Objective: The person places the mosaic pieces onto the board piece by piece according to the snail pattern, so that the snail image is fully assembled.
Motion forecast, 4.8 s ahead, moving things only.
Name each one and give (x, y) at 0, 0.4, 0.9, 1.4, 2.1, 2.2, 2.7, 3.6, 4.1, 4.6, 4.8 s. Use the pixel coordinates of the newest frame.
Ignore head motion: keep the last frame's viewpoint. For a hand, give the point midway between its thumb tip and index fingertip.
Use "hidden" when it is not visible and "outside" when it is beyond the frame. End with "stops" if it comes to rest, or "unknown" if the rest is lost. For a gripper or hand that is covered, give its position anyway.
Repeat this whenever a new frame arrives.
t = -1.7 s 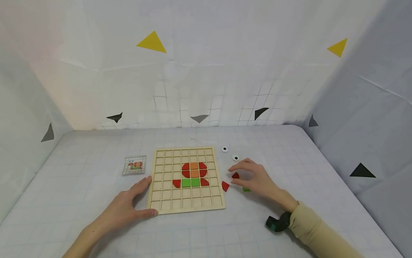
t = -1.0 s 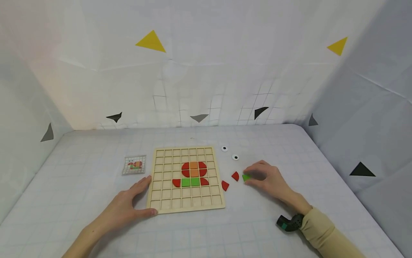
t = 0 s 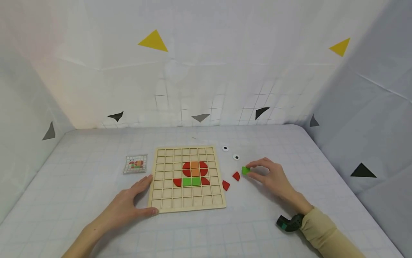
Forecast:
green square tile: (246, 171) (214, 174) (181, 182) (178, 180) (178, 174) stops
right hand: (251, 172) (219, 176) (186, 182) (181, 181) (181, 172) (181, 173) (181, 173) (199, 169) (235, 170) (242, 174) (242, 175)

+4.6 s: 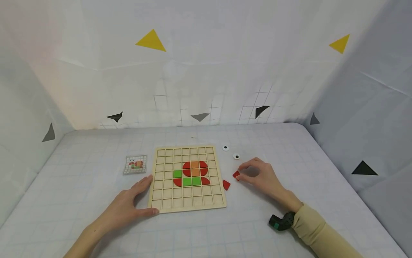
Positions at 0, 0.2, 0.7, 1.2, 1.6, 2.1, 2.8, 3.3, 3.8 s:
red quarter-circle tile: (236, 175) (236, 174) (236, 174) (235, 175) (235, 172) (215, 170) (186, 165) (178, 166) (178, 166)
right hand: (243, 173) (242, 174) (241, 175) (241, 176) (240, 173) (220, 170) (190, 165) (181, 164) (181, 164)

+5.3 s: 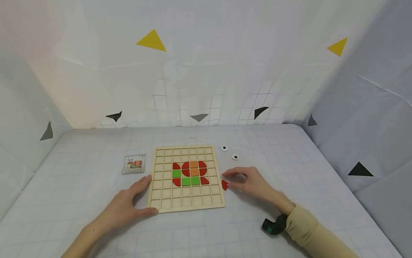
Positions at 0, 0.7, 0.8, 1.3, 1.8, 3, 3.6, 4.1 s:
red quarter-circle tile: (225, 185) (225, 183) (225, 182) (226, 181) (212, 170) (168, 165) stops
right hand: (229, 181) (230, 182) (231, 182) (231, 181) (218, 170) (173, 163) stops

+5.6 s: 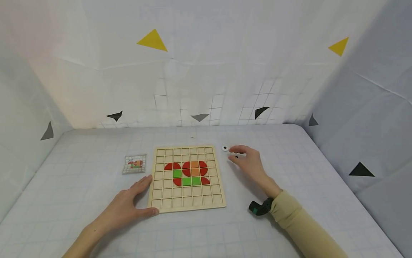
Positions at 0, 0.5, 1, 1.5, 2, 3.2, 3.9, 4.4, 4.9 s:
round white eye tile: (236, 156) (234, 157) (233, 158) (232, 158) (232, 158) (189, 154) (177, 156) stops
right hand: (233, 154) (238, 156) (237, 157) (236, 158) (236, 158) (192, 154) (180, 157) stops

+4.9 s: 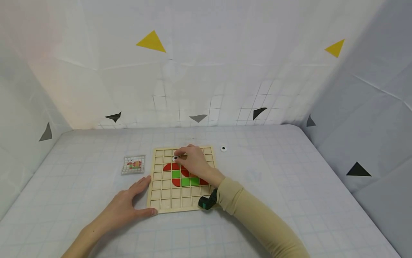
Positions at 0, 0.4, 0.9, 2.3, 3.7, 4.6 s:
round white eye tile: (223, 148) (223, 148) hidden (222, 150) (221, 151) (201, 151)
right hand: (179, 158) (192, 153) (218, 151) (227, 151) (225, 151) (205, 151)

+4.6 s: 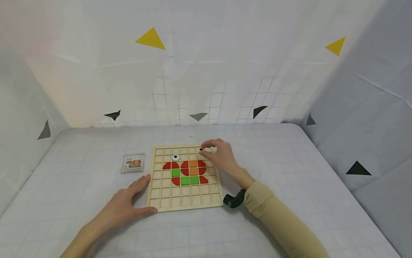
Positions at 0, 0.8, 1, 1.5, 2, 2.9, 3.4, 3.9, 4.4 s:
round white eye tile: (201, 150) (176, 152) (173, 153) (167, 157) stops
right hand: (205, 150) (180, 151) (177, 152) (170, 156) (169, 156) (178, 156) (216, 164) (253, 169) unknown

